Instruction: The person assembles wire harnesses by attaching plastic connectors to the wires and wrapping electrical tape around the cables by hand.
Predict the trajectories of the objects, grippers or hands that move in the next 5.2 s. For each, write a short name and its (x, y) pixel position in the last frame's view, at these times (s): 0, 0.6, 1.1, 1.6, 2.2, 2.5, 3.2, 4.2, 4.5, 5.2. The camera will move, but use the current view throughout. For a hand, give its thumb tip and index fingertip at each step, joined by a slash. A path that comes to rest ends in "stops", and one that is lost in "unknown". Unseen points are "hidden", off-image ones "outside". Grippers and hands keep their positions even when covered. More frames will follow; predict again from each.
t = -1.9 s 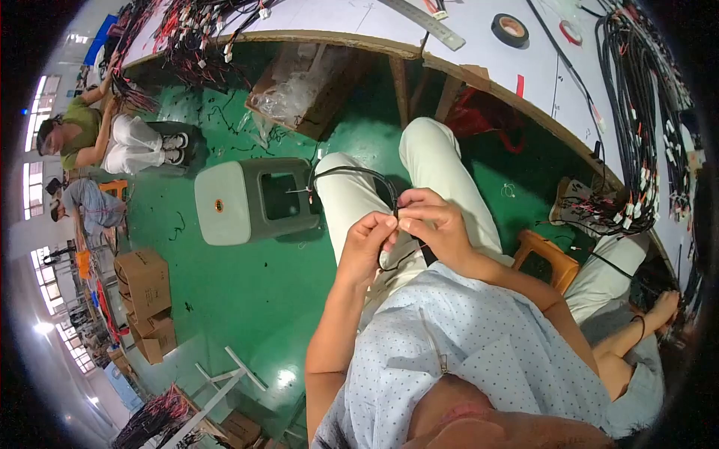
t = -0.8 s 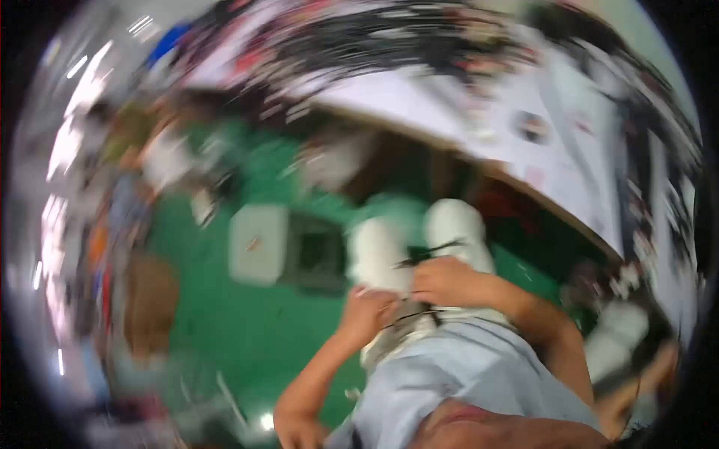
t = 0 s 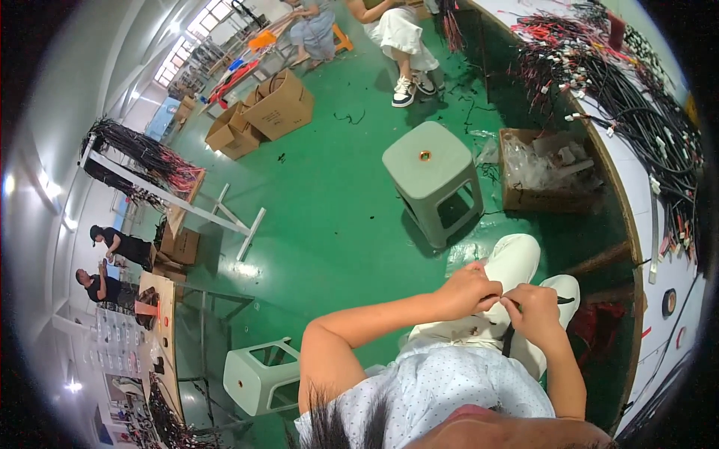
black wire harness with white connectors: (565, 301) (516, 286) (532, 252) (539, 255) (535, 256) (537, 258) (536, 252) (545, 253) (544, 253) (537, 252)
black electrical tape roll: (668, 302) (668, 302) (668, 302) (670, 297) (671, 299) (670, 299) (490, 314) (477, 305) (476, 309) (479, 313)
left hand: (494, 300)/(492, 299) (489, 284)/(487, 285) (474, 274)/(475, 279) (471, 273)/(473, 279) (472, 277)/(475, 284) (474, 277)/(477, 283) (482, 273)/(484, 276) (479, 270)/(482, 275) (480, 274)/(483, 279) (486, 280)/(486, 281)
right hand: (503, 301)/(508, 303) (520, 300)/(524, 277) (673, 291)/(682, 280) (669, 289)/(679, 278) (669, 298)/(678, 288) (669, 303)/(674, 295) (506, 320)/(497, 304) (490, 321)/(494, 298) (492, 314)/(492, 303) (496, 304)/(493, 304)

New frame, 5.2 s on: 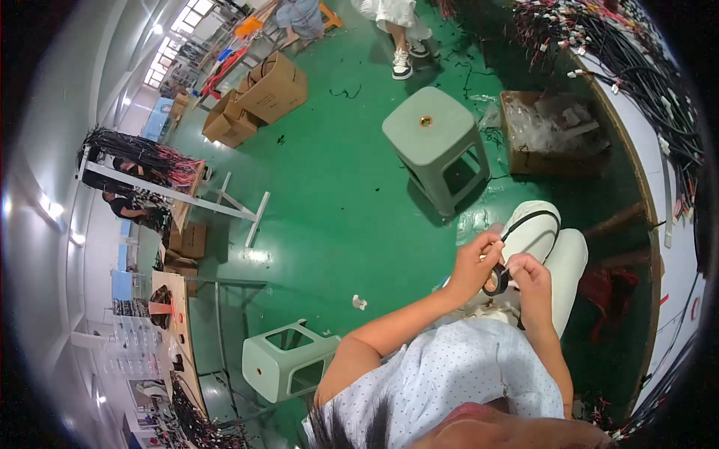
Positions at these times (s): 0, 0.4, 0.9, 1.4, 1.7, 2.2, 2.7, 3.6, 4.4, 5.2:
black wire harness with white connectors: (550, 213) (554, 209) (561, 211) (564, 216) (563, 222) (564, 222) (566, 227) (567, 225) (560, 223) (566, 229)
black electrical tape roll: (495, 280) (497, 277) (489, 275) (528, 259) (502, 258) (510, 262) (516, 272) (508, 269) (504, 264) (499, 243)
left hand: (499, 244)/(500, 246) (500, 242)/(502, 242) (494, 238)/(496, 244) (494, 245)/(496, 250) (494, 259)/(496, 268) (498, 261)/(498, 271) (504, 266)/(499, 275) (493, 260)/(490, 262) (486, 257)/(483, 258) (493, 257)/(492, 268)
right hand: (512, 270)/(509, 269) (519, 261)/(510, 262) (496, 290)/(493, 280) (533, 266)/(530, 270) (507, 268)/(506, 240) (516, 277)/(511, 237) (518, 289)/(511, 260) (511, 280)/(511, 246) (507, 267)/(497, 256) (509, 266)/(494, 224)

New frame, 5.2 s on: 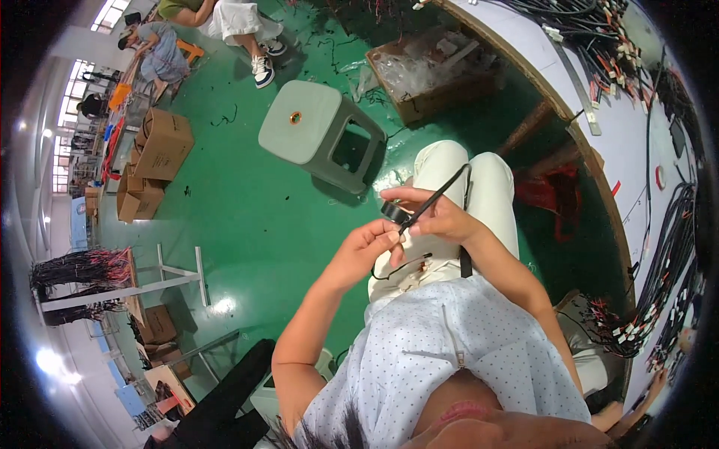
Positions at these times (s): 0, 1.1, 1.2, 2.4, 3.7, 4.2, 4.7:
black electrical tape roll: (395, 213) (417, 212) stops
left hand: (395, 231)/(400, 240) (395, 221)/(398, 214) (395, 219)/(398, 213) (380, 214)/(378, 198) outside outside (415, 205)/(417, 189)
right hand: (415, 233)/(384, 196) (426, 234)/(411, 218) (425, 237)/(411, 218) (409, 208)/(398, 197) stops

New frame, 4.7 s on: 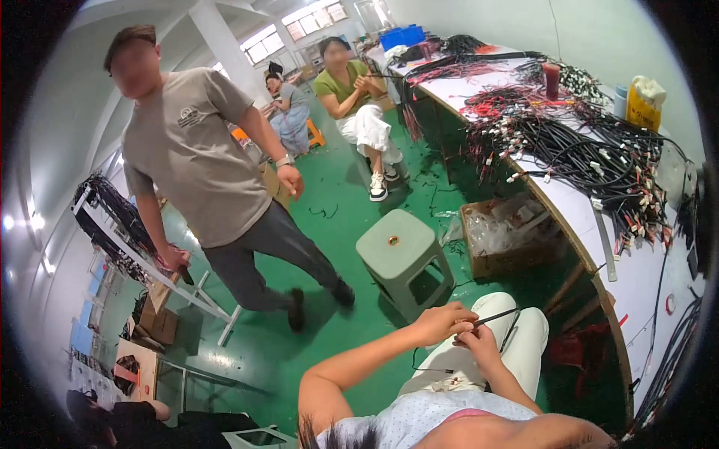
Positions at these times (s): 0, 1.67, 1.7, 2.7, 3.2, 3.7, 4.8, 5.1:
black wire harness with white connectors: (512, 311) (505, 307) (505, 306) (499, 319) (423, 368) (410, 381) stops
left hand: (469, 328)/(473, 319) (450, 335)/(454, 337) (451, 335)/(454, 337) (441, 349)/(447, 348) (414, 372)/(415, 360) (402, 383)/(401, 377) (402, 380)/(403, 364) (404, 380)/(405, 367)
right hand: (460, 334)/(457, 327) (455, 340)/(457, 340) (456, 339)/(458, 339) (457, 349)/(457, 348) (433, 366)/(434, 365) (419, 379)/(420, 377) (421, 375)/(420, 373) (422, 373)/(421, 371)

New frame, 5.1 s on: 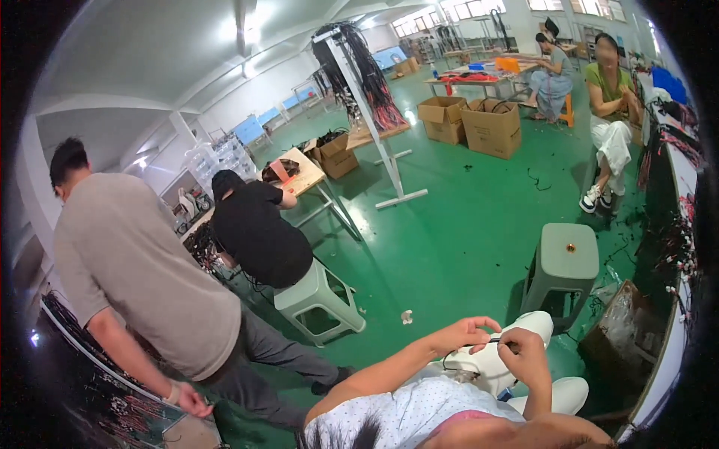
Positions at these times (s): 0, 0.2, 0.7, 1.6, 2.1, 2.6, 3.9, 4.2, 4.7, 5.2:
black wire harness with white connectors: (495, 340) (497, 343) (509, 344) (543, 328) (573, 349) (605, 380) (587, 408) (576, 412) (574, 392) (602, 368)
black electrical tape roll: hidden hidden hidden (560, 347) (576, 376) (589, 404) hidden hidden hidden hidden
left hand: (491, 337)/(499, 331) (489, 340)/(497, 337) (492, 348)/(495, 344) (517, 304)/(521, 302) (567, 303)/(572, 289) (588, 326)/(593, 322) (597, 407)/(608, 404) (590, 416)/(597, 410) (622, 322)/(624, 328) (627, 235)/(632, 238)
right hand: (503, 345)/(504, 344) (505, 348)/(505, 346) (520, 349)/(520, 347) (550, 341)/(549, 341) (573, 362)/(569, 363) (600, 392)/(597, 389) unknown

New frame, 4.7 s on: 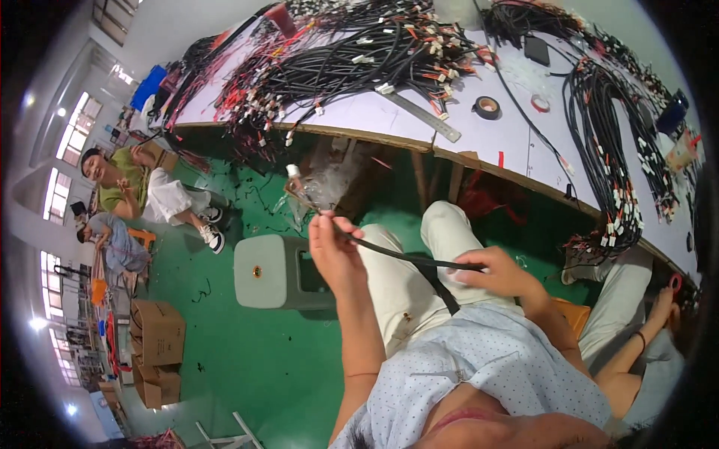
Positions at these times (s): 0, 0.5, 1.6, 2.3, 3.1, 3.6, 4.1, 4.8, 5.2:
black wire harness with white connectors: (407, 258) (376, 241) (386, 109) hidden hidden hidden hidden hidden hidden
black wire harness with white connectors: (506, 86) (506, 86) (506, 86) (506, 86) (495, 31) outside (412, 128) (434, 251) (436, 276)
left hand: (320, 221)/(327, 215) (225, 232)/(229, 223) (223, 149)/(233, 145) (215, 24)/(215, 15) (354, 53)/(359, 49) (463, 45)/(460, 7) (405, 180)/(409, 184) (463, 256)/(465, 259) (470, 250)/(471, 241)
right hand: (461, 277)/(453, 268) (501, 247)/(503, 238) (524, 111)/(497, 96) outside outside unknown

